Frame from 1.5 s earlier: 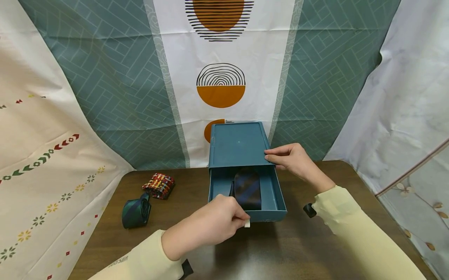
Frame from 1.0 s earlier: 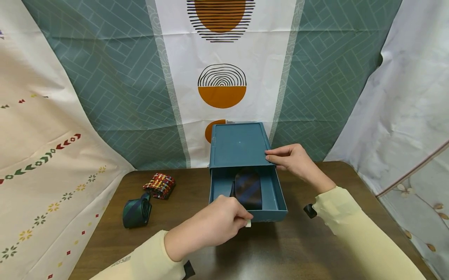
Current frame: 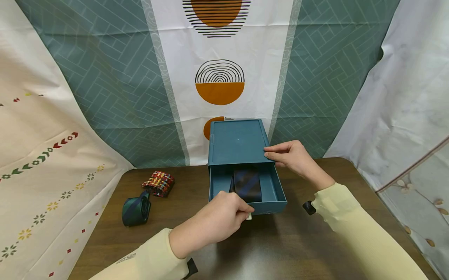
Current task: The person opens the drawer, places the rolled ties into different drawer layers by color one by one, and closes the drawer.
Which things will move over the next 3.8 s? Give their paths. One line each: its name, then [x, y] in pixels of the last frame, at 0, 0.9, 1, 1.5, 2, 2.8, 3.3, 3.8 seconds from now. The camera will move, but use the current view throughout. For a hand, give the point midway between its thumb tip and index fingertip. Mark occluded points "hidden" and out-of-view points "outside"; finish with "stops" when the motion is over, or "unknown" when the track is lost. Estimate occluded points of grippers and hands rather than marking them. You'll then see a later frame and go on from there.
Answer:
teal plastic drawer with white tab: [253, 202] [250, 198] [250, 197] [248, 188] [248, 185] [246, 181] stops
left hand: [251, 216] [248, 211] [249, 210] [246, 199] [244, 195] [242, 190] [242, 187] [242, 186]

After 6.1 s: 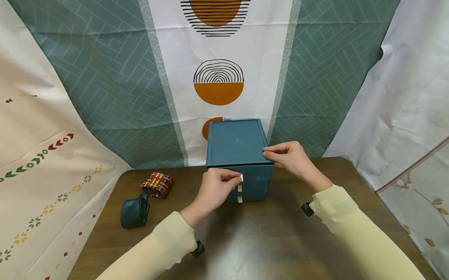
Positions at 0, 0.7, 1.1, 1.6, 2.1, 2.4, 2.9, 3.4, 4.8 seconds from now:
left hand: [240, 179] [239, 176] [239, 175] [233, 184] [238, 188] [238, 187] [239, 188] [239, 189] [239, 192]

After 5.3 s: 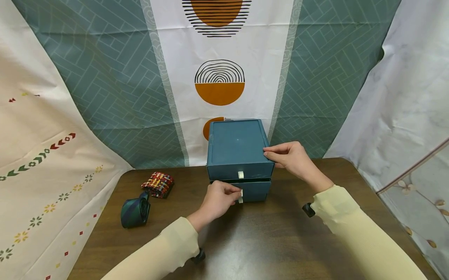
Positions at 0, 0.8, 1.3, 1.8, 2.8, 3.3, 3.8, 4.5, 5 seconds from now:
teal plastic drawer with white tab: [246, 188] [246, 189] [246, 191] [246, 193] [245, 197] [245, 199] [245, 203] stops
left hand: [239, 194] [240, 197] [241, 200] [241, 203] [243, 210] [242, 212] [244, 218] [245, 223] [242, 213]

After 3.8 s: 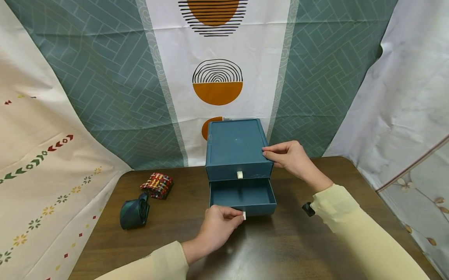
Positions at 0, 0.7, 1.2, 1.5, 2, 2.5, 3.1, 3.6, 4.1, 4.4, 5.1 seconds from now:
rolled green and navy striped tie: [134, 213] [134, 213] [134, 213] [134, 213] [134, 213] [137, 215] [139, 215] [143, 214] [150, 216] [155, 218] [161, 205]
left hand: [243, 218] [244, 223] [241, 213] [215, 177] [143, 169] [129, 199] [129, 204] [137, 207] [146, 207] [154, 205] [159, 193]

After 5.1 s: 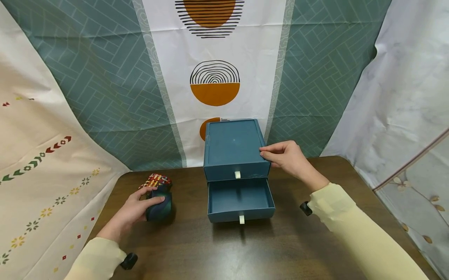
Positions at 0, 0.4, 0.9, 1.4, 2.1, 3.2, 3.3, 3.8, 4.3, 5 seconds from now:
rolled green and navy striped tie: [159, 205] [169, 181] [199, 182] [224, 188] [230, 194] [234, 197] [234, 196] [235, 197] [237, 197] [240, 196]
left hand: [157, 193] [165, 170] [195, 171] [224, 179] [231, 187] [231, 191] [232, 191] [229, 190] stops

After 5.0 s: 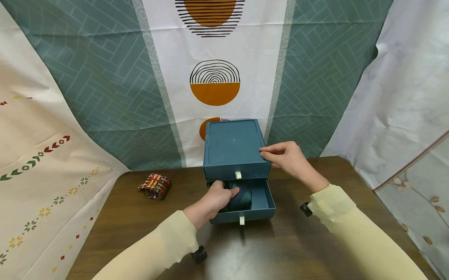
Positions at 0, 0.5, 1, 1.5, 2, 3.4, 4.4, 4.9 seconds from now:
left hand: [228, 187] [228, 187] [223, 189] [225, 192] [231, 204] [243, 225] [239, 219] [239, 217]

